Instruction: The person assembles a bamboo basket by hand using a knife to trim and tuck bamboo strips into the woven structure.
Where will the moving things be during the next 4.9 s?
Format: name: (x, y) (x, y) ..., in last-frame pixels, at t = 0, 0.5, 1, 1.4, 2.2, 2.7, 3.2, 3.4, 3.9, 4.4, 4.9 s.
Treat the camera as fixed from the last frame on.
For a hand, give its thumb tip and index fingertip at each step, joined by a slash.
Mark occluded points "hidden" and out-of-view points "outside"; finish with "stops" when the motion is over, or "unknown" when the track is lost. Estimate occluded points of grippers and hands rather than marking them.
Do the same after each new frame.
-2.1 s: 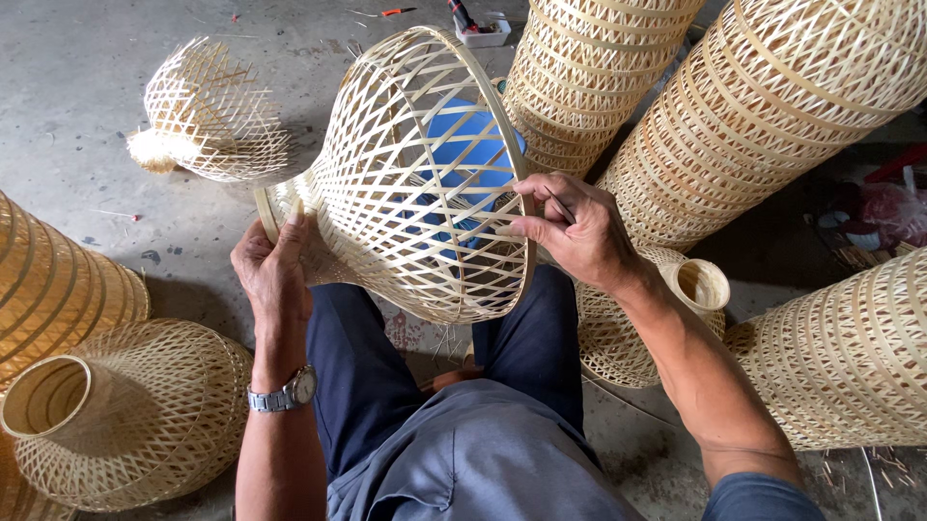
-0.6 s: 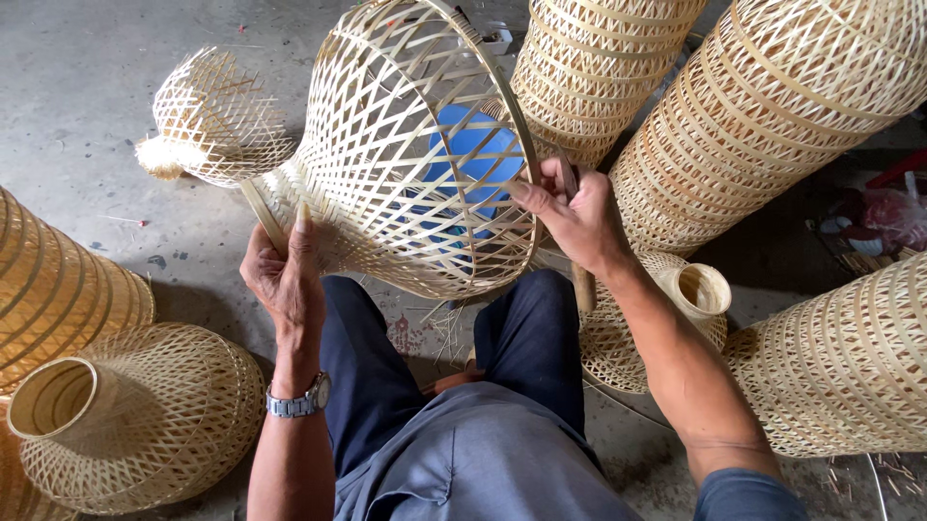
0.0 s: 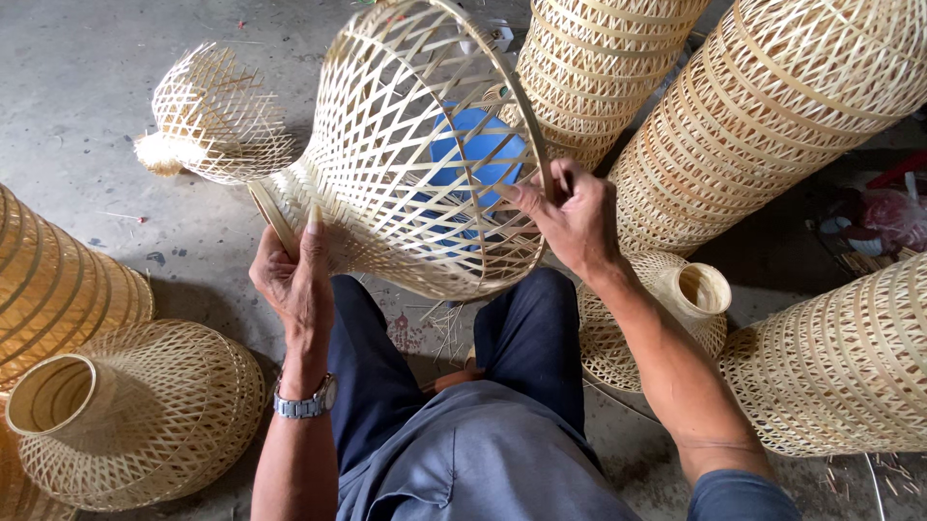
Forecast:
flared open-weave bamboo basket: (408, 156) (401, 143) (401, 149) (401, 154) (417, 166) (414, 167) (413, 169) (415, 170) (421, 172) (429, 156) (410, 149)
wooden-handled knife: (568, 210) (567, 214) (550, 225) (550, 228) (564, 226) (606, 242) (600, 254) (596, 254) (590, 244) (558, 273) (569, 262)
left hand: (312, 219)/(314, 219) (300, 213)/(304, 201) (302, 216)/(308, 204) (301, 218)/(306, 205) (308, 202)/(313, 195) (313, 199)/(319, 195) (314, 199)/(321, 198) (316, 199)/(324, 197) (320, 200)/(327, 195) (346, 213)/(350, 205) (338, 216)/(341, 202)
right hand: (515, 191)/(541, 200) (512, 216)/(546, 218) (497, 227)/(508, 187) (496, 233)/(507, 198) (503, 240)/(508, 197) (519, 219)/(524, 158) (493, 245)/(482, 173) (488, 245)/(473, 178) (503, 228)/(473, 197) (472, 243)/(439, 224) (572, 158)/(592, 111)

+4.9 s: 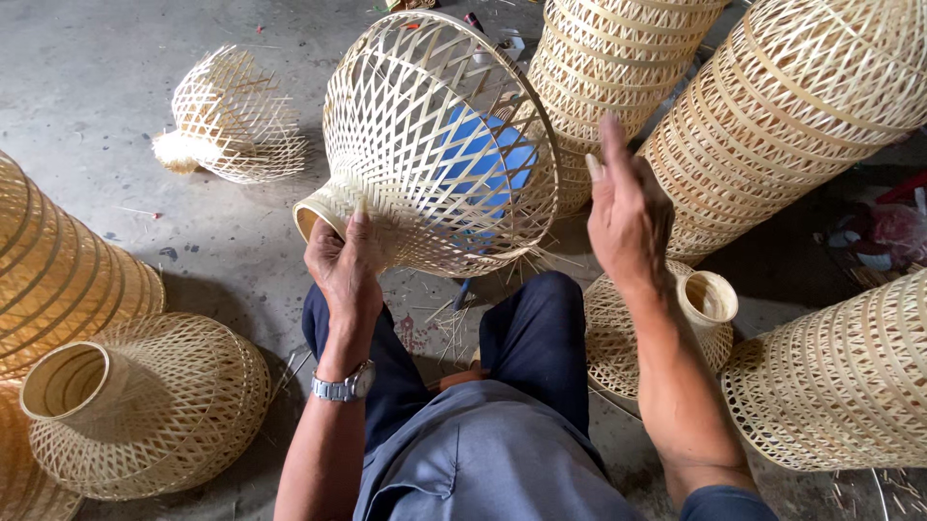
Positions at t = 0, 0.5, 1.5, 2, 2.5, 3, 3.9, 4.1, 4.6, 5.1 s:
flared open-weave bamboo basket: (427, 151) (440, 140) (454, 160) (458, 167) (458, 165) (460, 169) (430, 150) (420, 149) stops
wooden-handled knife: (580, 264) (593, 252) (613, 232) (627, 221) (625, 226) (626, 198) (588, 271) (588, 271) (587, 269) (572, 265)
left hand: (356, 213)/(359, 201) (356, 216)/(356, 198) (373, 239)/(375, 217) (369, 238)/(377, 224) (368, 235)/(376, 220) (372, 240)/(374, 223) (391, 243)/(385, 220) stops
right hand: (585, 164)/(607, 118) (540, 215)/(559, 157) (517, 220)/(522, 164) (526, 230)/(537, 167) (530, 228)/(547, 156) (565, 156)/(574, 137) (502, 236)/(512, 178) (496, 237)/(517, 166) (490, 233)/(516, 160) (489, 229)/(497, 161)

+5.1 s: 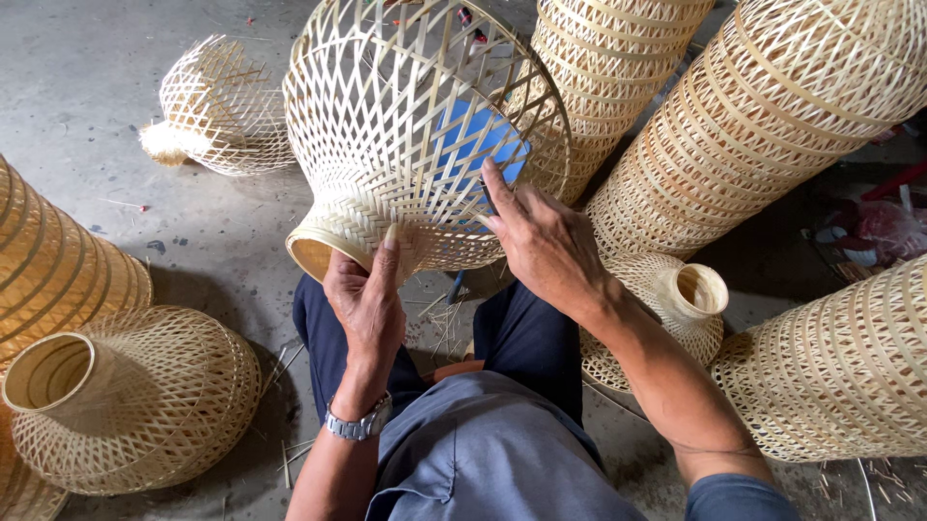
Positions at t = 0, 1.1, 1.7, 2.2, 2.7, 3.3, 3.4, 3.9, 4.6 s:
flared open-weave bamboo basket: (416, 142) (411, 146) (413, 138) (388, 130) (391, 136) (411, 147) (418, 150) (417, 135) (427, 134)
wooden-handled knife: (568, 260) (556, 236) (554, 240) (552, 231) (588, 236) (609, 221) (617, 211) (590, 246) (568, 259)
left hand: (387, 241)/(379, 221) (385, 234)/(375, 215) (378, 236)/(368, 212) (376, 236)/(365, 216) (375, 235)/(363, 214) (376, 232)/(366, 212) (377, 227)/(366, 209) (396, 214)/(387, 200) (377, 216)/(368, 195)
right hand: (485, 225)/(493, 156) (497, 215)/(507, 159) (492, 218)/(517, 147) (493, 210)/(516, 135) (508, 201)/(490, 164) (518, 196)/(493, 170) (536, 189)/(498, 172) (513, 194)/(489, 167) (500, 212)/(492, 174)

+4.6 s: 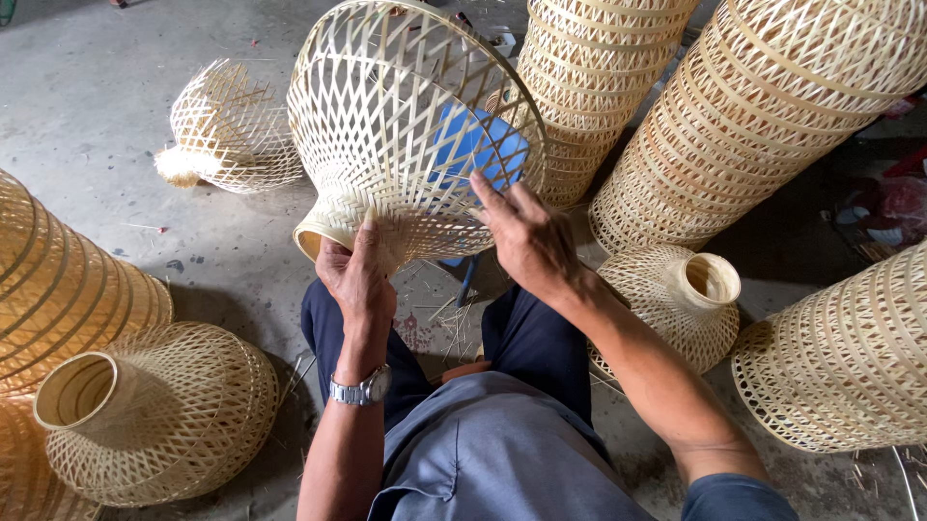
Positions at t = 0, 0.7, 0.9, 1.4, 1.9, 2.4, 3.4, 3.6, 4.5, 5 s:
flared open-weave bamboo basket: (408, 139) (388, 136) (387, 134) (423, 133) (414, 128) (410, 141) (422, 143) (424, 141) stops
wooden-handled knife: (558, 253) (555, 331) (555, 302) (519, 252) (512, 238) (527, 244) (562, 257) (563, 255) (541, 267) (527, 246)
left hand: (365, 223)/(356, 203) (358, 225)/(347, 207) (359, 225)/(348, 207) (386, 234)/(373, 212) (390, 235)/(378, 214) (386, 237)/(372, 217) (377, 237)/(365, 212) (382, 239)/(372, 216) (386, 242)/(375, 218) (394, 242)/(382, 219)
right hand: (488, 211)/(475, 174) (455, 349)/(430, 322) (482, 296)/(452, 259) (467, 232)/(495, 157) (458, 217)/(464, 160) (500, 169)/(504, 136) (476, 232)/(490, 161) (476, 225)/(487, 157) (453, 241)/(449, 199) (481, 212)/(476, 180)

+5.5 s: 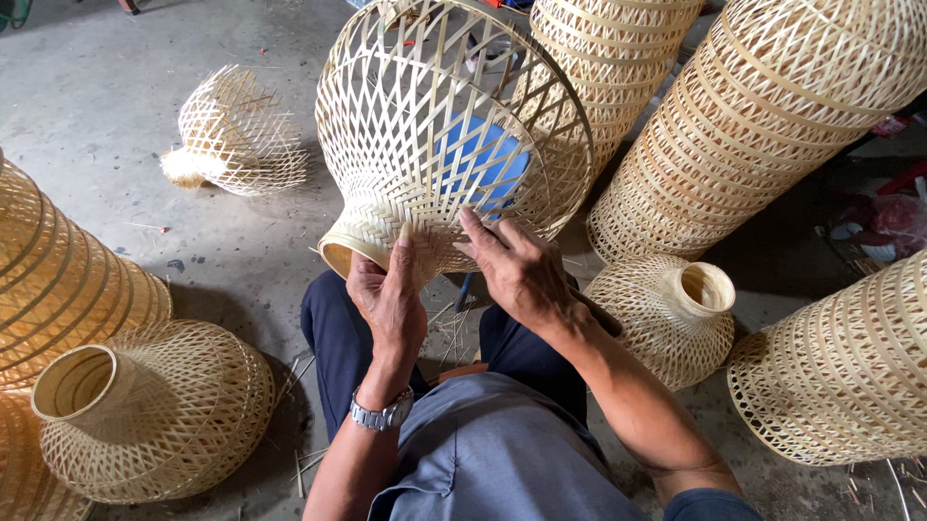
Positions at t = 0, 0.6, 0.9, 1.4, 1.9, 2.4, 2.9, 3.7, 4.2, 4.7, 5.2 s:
flared open-weave bamboo basket: (443, 142) (442, 140) (456, 157) (474, 175) (470, 177) (474, 177) (463, 163) (461, 153) (464, 161) (463, 163) (467, 168)
wooden-handled knife: (550, 278) (549, 276) (632, 244) (658, 208) (640, 206) (622, 211) (700, 123) (607, 213) (606, 198) (603, 202) (635, 213)
left hand: (402, 239)/(395, 217) (402, 239)/(394, 218) (396, 220)/(396, 208) (413, 209)/(418, 200) (415, 207)/(419, 196) (415, 208)/(419, 198) (414, 211)/(414, 203) (407, 208)/(407, 196) (415, 213)/(414, 207) (416, 212)/(417, 207) (409, 212)/(409, 205)
right hand: (463, 252)/(465, 208) (473, 254)/(472, 205) (518, 242)/(515, 174) (517, 253)/(480, 199) (521, 225)/(474, 211) (482, 224)/(461, 195) (610, 67)/(663, 15) (532, 188)/(515, 197) (516, 194)/(530, 200) (521, 197)/(531, 204) (547, 172)/(539, 166)

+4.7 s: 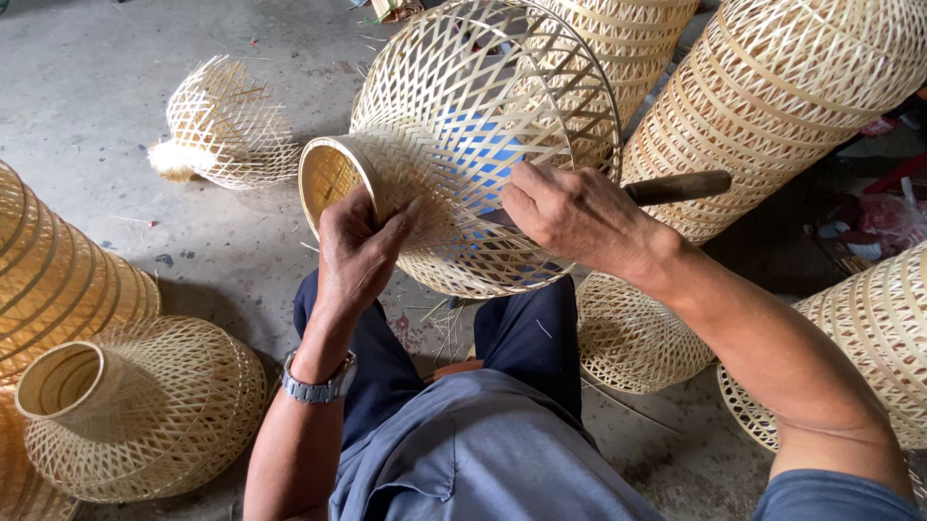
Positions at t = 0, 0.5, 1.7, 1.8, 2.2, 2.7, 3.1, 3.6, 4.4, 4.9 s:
flared open-weave bamboo basket: (466, 156) (469, 162) (430, 130) (425, 121) (416, 126) (435, 169) (441, 172) (448, 174) (435, 179) (430, 173)
wooden-handled knife: (608, 198) (641, 210) hidden hidden hidden (602, 231) (590, 229) (583, 234) (588, 244) (612, 245)
left hand: (418, 206)/(419, 201) (410, 206)/(410, 199) (343, 185)/(340, 171) (342, 185)/(335, 175) (321, 201)/(323, 195) (334, 235)/(333, 225) (339, 238)/(338, 227) (343, 239)/(343, 227) (337, 195)/(316, 228) (320, 167)/(301, 186)
right hand: (524, 192)/(535, 200) (552, 167)/(545, 161) (544, 277)/(581, 266) (531, 309)/(563, 308) (535, 255)/(538, 262) (555, 180)/(539, 172) (550, 191)/(548, 183) (556, 188)/(542, 183) (512, 234)/(520, 212) (558, 211)/(577, 190)

